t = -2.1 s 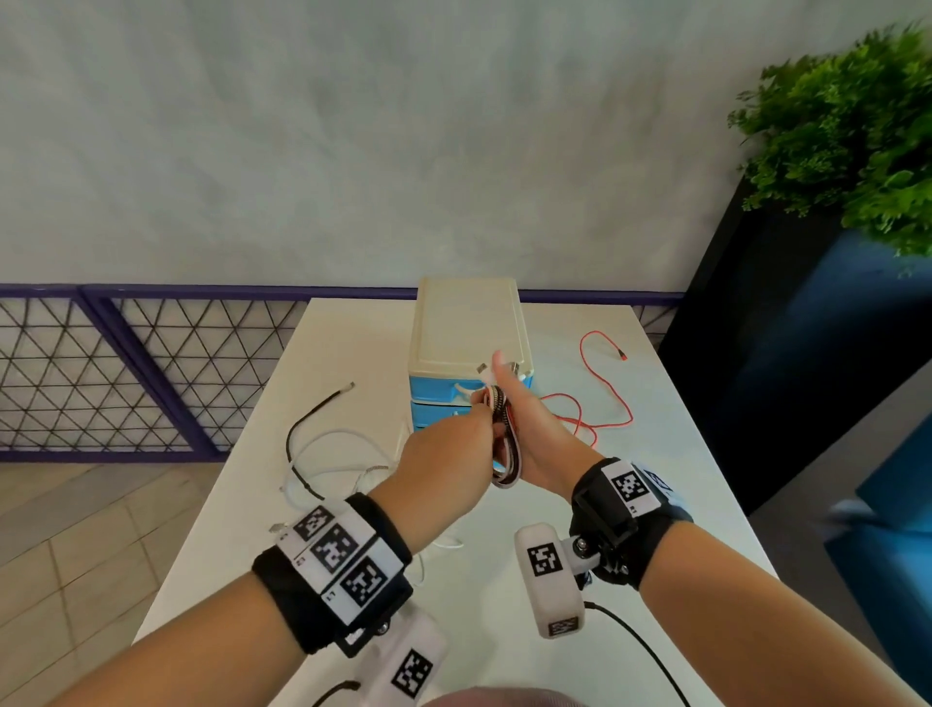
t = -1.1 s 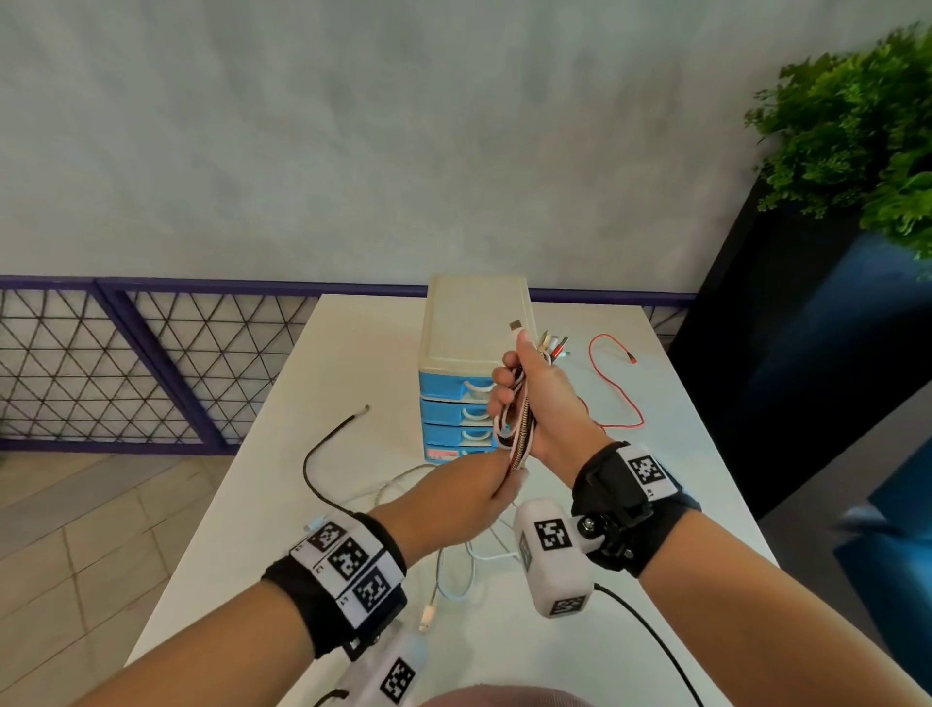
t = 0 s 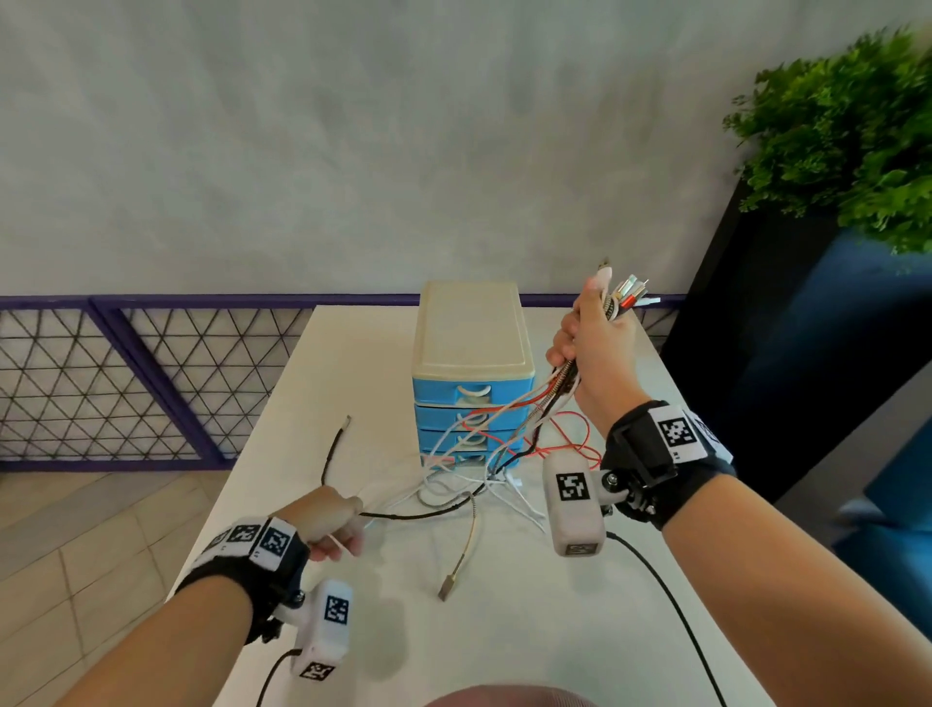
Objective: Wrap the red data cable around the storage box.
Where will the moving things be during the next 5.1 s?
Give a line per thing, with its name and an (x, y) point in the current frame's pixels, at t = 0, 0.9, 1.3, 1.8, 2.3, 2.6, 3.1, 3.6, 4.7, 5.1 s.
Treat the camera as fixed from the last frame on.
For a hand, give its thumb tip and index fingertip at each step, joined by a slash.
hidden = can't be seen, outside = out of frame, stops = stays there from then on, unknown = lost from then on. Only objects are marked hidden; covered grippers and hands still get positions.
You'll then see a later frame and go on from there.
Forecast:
bundle of red, white and black data cables: (566, 372) (548, 382) (559, 369) (520, 385) (548, 382) (553, 382) (532, 410) (517, 458) (525, 421) (522, 423)
left hand: (359, 508)/(358, 546) (412, 495)/(388, 513) (361, 487)/(390, 455) (523, 400)/(537, 450) (498, 412)/(501, 479) (497, 437)/(479, 486) (497, 427)/(479, 441) (508, 453)/(482, 404) (481, 436)/(471, 427) (450, 461)/(447, 459)
right hand: (595, 272)/(579, 313) (561, 282)/(551, 320) (578, 268)/(568, 306) (529, 290)/(515, 326) (578, 280)/(558, 313) (580, 281)/(560, 313) (492, 364)/(489, 391) (469, 394)/(446, 452) (483, 421)/(493, 426) (485, 417)/(488, 422)

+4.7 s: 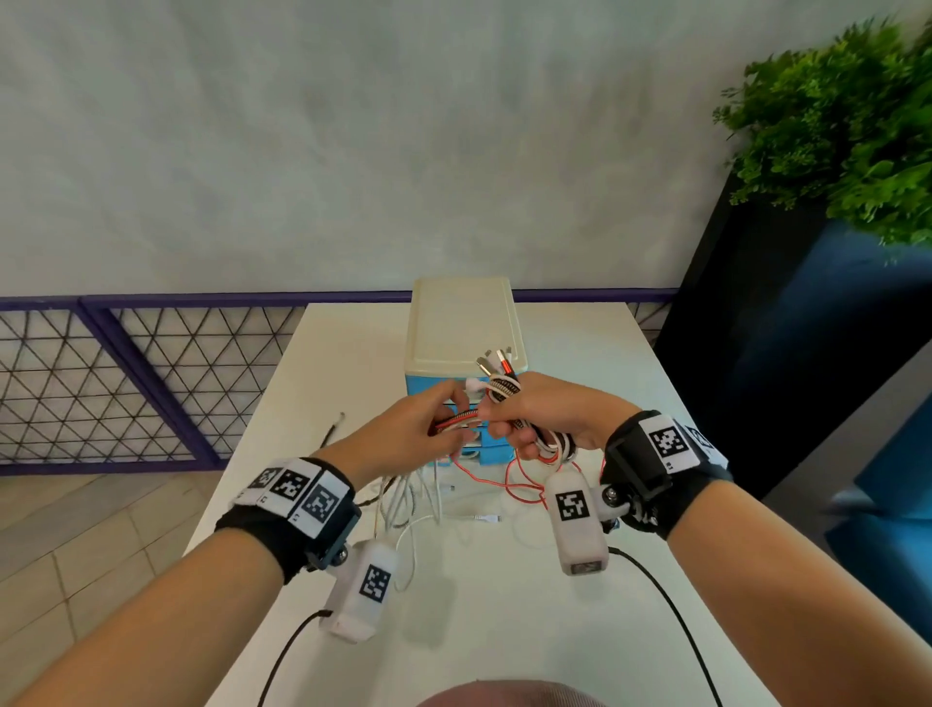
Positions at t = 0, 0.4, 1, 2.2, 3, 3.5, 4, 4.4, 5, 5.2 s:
bundle of red, white and black data cables: (517, 415) (515, 418) (532, 379) (570, 354) (540, 355) (521, 375) (509, 383) (517, 379) (499, 401) (505, 404)
left hand: (474, 432)/(463, 422) (444, 457)/(440, 455) (448, 460)/(426, 459) (365, 468)/(354, 491) (407, 465)/(401, 483) (380, 374)/(391, 356) (455, 361)/(461, 411) (435, 393)/(439, 430) (503, 375)/(490, 380) (476, 462)/(477, 449)
right hand: (475, 416)/(486, 421) (477, 412)/(481, 417) (496, 370)/(506, 380) (542, 328)/(547, 335) (503, 333)/(518, 336) (481, 367)/(494, 372) (472, 379)/(471, 386) (478, 359)/(474, 362) (502, 323)/(448, 377) (460, 360)/(445, 388)

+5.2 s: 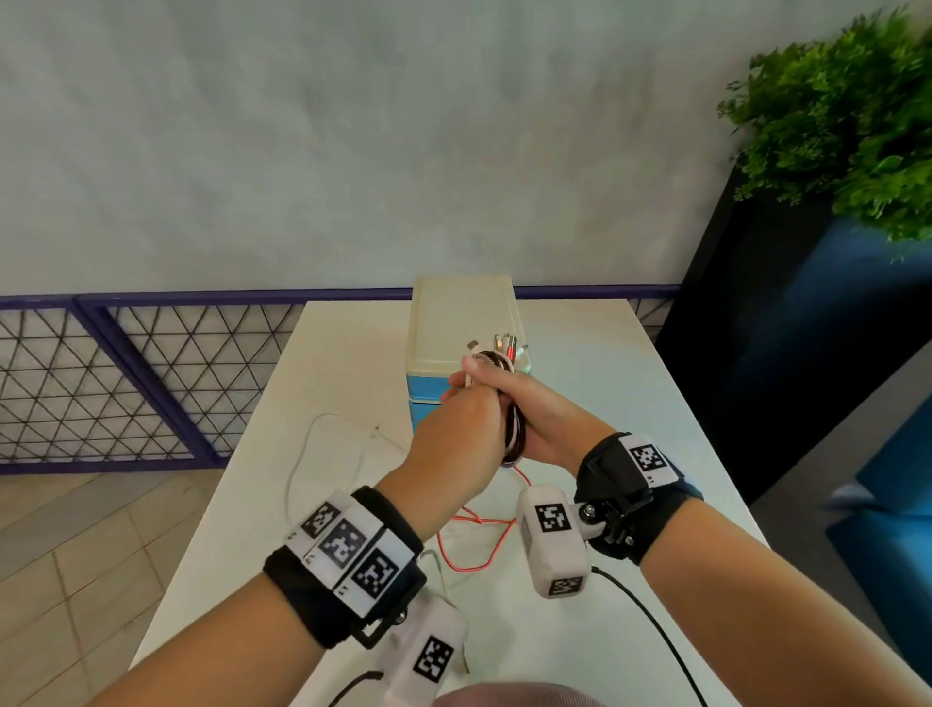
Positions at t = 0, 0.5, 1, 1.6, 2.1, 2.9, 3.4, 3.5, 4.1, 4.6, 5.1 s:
bundle of red, white and black data cables: (508, 405) (510, 396) (506, 384) (545, 376) (562, 375) (511, 426) (502, 443) (502, 445) (532, 416) (514, 420) (513, 417)
left hand: (479, 464)/(480, 450) (514, 416)/(509, 439) (540, 420)/(539, 488) (488, 434)/(477, 493) (462, 445)/(454, 474) (470, 424)/(464, 437) (464, 416)/(473, 413) (469, 418)/(455, 384) (434, 439)/(431, 446) (443, 380)/(455, 429) (468, 423)/(466, 447)
right hand: (462, 361)/(447, 390) (483, 355)/(476, 369) (485, 331)/(485, 349) (534, 299)/(550, 329) (531, 316)/(549, 334) (470, 388)/(470, 409) (455, 429)/(448, 439) (453, 440)/(455, 444) (493, 398)/(488, 388) (471, 416)/(477, 425) (484, 400)/(486, 402)

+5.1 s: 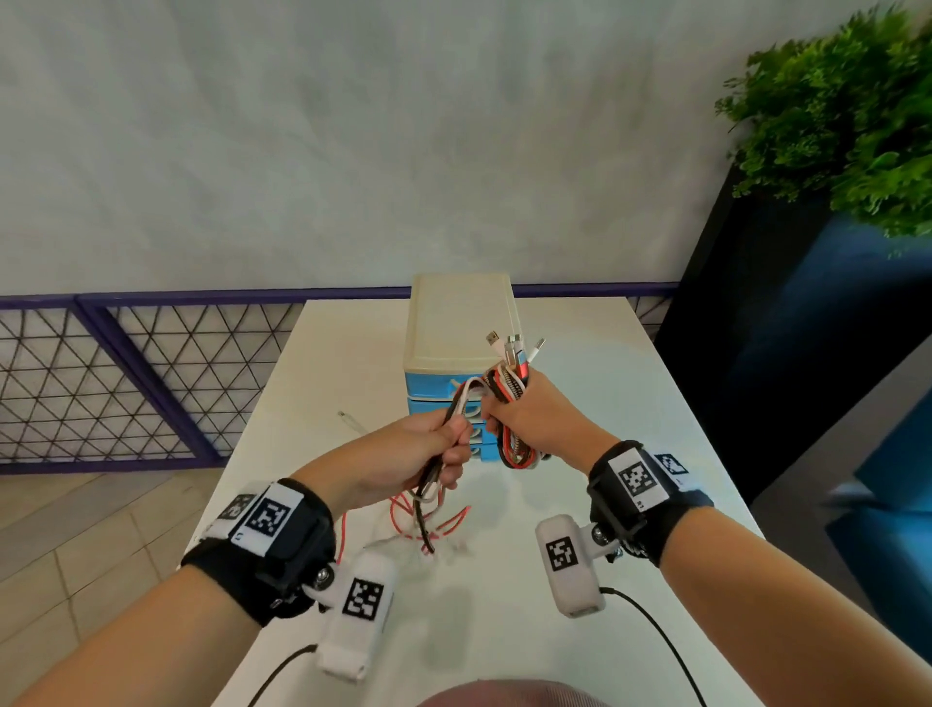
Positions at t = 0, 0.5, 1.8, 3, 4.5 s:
bundle of red, white and black data cables: (511, 413) (515, 413) (508, 409) (508, 413) (520, 386)
left hand: (465, 419)/(464, 442) (485, 409)/(503, 421) (486, 423)/(464, 403) (431, 463)/(410, 437) (455, 391)/(469, 421)
right hand: (482, 396)/(483, 398) (484, 391)/(487, 401) (481, 386)/(474, 388) (460, 371)/(451, 395) (494, 350)/(483, 359)

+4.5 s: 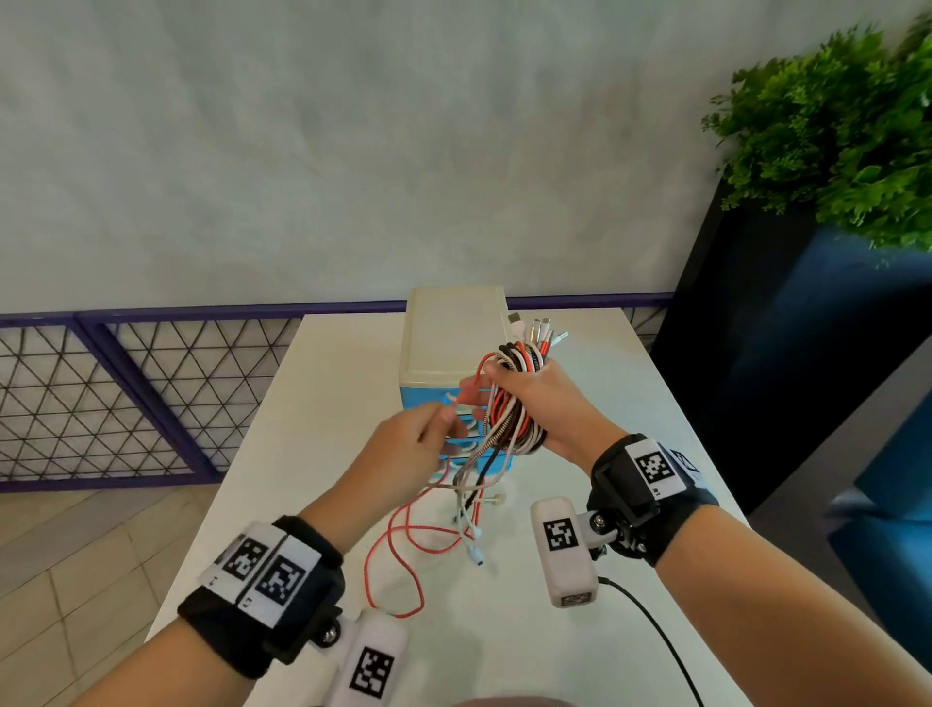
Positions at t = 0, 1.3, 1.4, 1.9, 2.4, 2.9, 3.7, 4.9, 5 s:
bundle of red, white and black data cables: (513, 399) (503, 421) (503, 408) (541, 379) (558, 378) (496, 449) (511, 470) (587, 371) (573, 382)
left hand: (448, 405)/(462, 435) (492, 427)/(488, 423) (509, 446)/(480, 431) (489, 473)/(471, 501) (444, 443)/(441, 487) (464, 433)/(454, 436) (416, 454)/(406, 452) (311, 515)/(306, 537) (299, 510)/(308, 533)
right hand: (486, 364)/(476, 373) (471, 395)/(471, 404) (477, 386)/(479, 399) (536, 349)/(536, 350) (540, 346)/(543, 350) (465, 422)/(461, 425) (467, 465)/(474, 467) (573, 345)/(571, 356) (551, 356)/(550, 368)

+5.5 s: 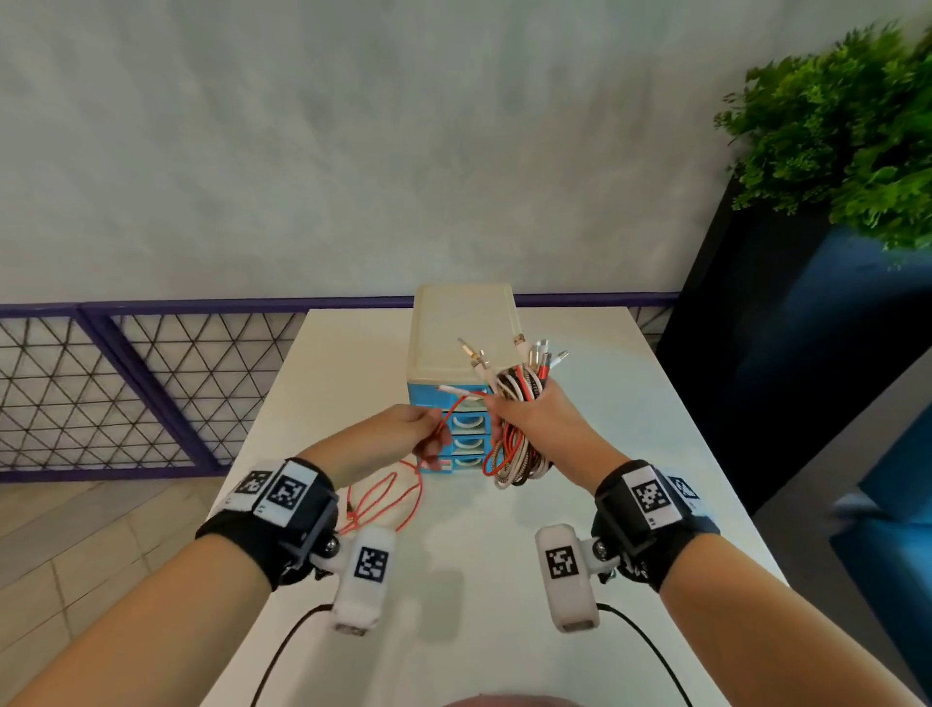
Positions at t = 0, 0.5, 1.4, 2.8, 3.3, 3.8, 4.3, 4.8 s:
bundle of red, white and black data cables: (518, 423) (509, 442) (565, 401) (529, 446) (514, 446) (580, 381) (518, 444) (540, 444)
left hand: (441, 406)/(451, 439) (477, 390)/(489, 398) (438, 486)/(442, 513) (484, 423)/(501, 425) (513, 438)/(519, 452) (455, 503)/(463, 522) (474, 419)/(481, 418) (450, 439)/(438, 468)
right hand: (485, 396)/(493, 406) (478, 391)/(477, 418) (541, 377)/(537, 388) (504, 384)/(491, 408) (477, 420)/(477, 428) (562, 357)/(560, 359) (491, 428)/(486, 427) (517, 434)/(517, 431)

